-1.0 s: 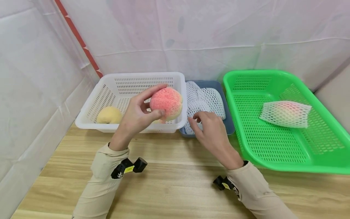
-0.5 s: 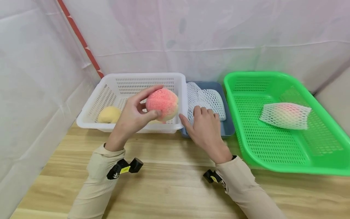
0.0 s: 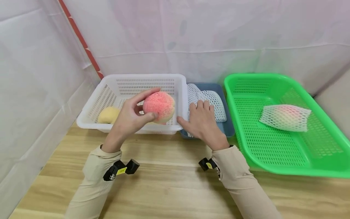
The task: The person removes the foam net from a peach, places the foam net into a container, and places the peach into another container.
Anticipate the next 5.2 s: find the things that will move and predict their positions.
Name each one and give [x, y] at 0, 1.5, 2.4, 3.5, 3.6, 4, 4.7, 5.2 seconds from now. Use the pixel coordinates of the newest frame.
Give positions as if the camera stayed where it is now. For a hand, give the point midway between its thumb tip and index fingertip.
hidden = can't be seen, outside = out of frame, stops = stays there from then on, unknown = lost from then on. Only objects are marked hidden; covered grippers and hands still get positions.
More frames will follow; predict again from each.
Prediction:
red-pink peach: [159, 107] [134, 106] [135, 112] [136, 117] stops
left hand: [163, 102] [142, 103] [143, 110] [141, 112] [141, 111] [149, 107] [165, 112] [183, 116]
right hand: [191, 116] [191, 118] [191, 118] [191, 119] [191, 118] [191, 117] [190, 116] [208, 113]

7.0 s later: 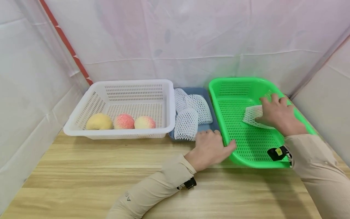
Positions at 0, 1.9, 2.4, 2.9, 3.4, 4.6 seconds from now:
pale yellow peach with pink blush: hidden [259, 122] [256, 117] [234, 118] [201, 152] [191, 151]
white foam net sleeve: [258, 116] [255, 123] [252, 118] [227, 118] [194, 152] [188, 153]
left hand: [233, 145] [231, 139] [210, 134] [199, 136] [185, 152] [175, 154]
right hand: [268, 108] [265, 125] [258, 117] [235, 119] [203, 152] [198, 152]

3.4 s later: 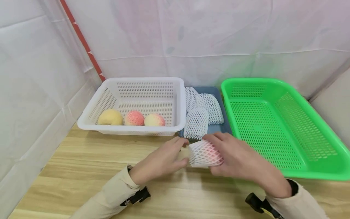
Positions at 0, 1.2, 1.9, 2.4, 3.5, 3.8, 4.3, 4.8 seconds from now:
pale yellow peach with pink blush: [211, 153] [200, 152] [201, 155] [206, 150] [196, 136] [190, 136] [185, 136] [186, 136]
white foam net sleeve: [205, 154] [198, 155] [198, 157] [203, 150] [202, 136] [200, 135] [200, 135] [203, 131]
left hand: [194, 153] [184, 154] [184, 163] [190, 148] [199, 138] [198, 138] [196, 136] [199, 135]
right hand: [213, 153] [208, 154] [209, 158] [211, 152] [204, 139] [202, 139] [202, 140] [206, 138]

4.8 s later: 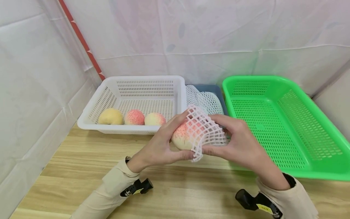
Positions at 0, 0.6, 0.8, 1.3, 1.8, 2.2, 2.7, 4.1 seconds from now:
pale yellow peach with pink blush: [187, 135] [190, 134] [189, 134] [184, 132] [181, 128] [174, 119] [173, 120] [177, 125]
white foam net sleeve: [204, 131] [203, 130] [202, 131] [199, 132] [212, 128] [220, 117] [225, 103] [203, 117]
left hand: [200, 134] [199, 130] [196, 125] [185, 116] [188, 119] [183, 115] [180, 112] [180, 110]
right hand: [207, 137] [208, 136] [208, 136] [212, 129] [226, 120] [237, 110] [239, 111] [211, 118]

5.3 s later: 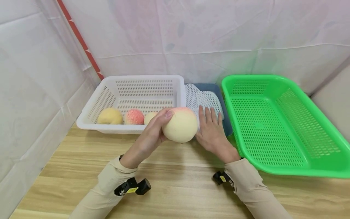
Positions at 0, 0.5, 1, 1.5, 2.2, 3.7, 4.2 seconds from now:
pale yellow peach with pink blush: [180, 125] [177, 121] [163, 111] [157, 107] [154, 108] [169, 106] hidden
white foam net sleeve: [204, 118] [213, 121] stops
left hand: [182, 112] [180, 111] [166, 102] [160, 98] [160, 99] [177, 104] unknown
right hand: [202, 116] [201, 109] [193, 111] [190, 111] [191, 114] [188, 114] unknown

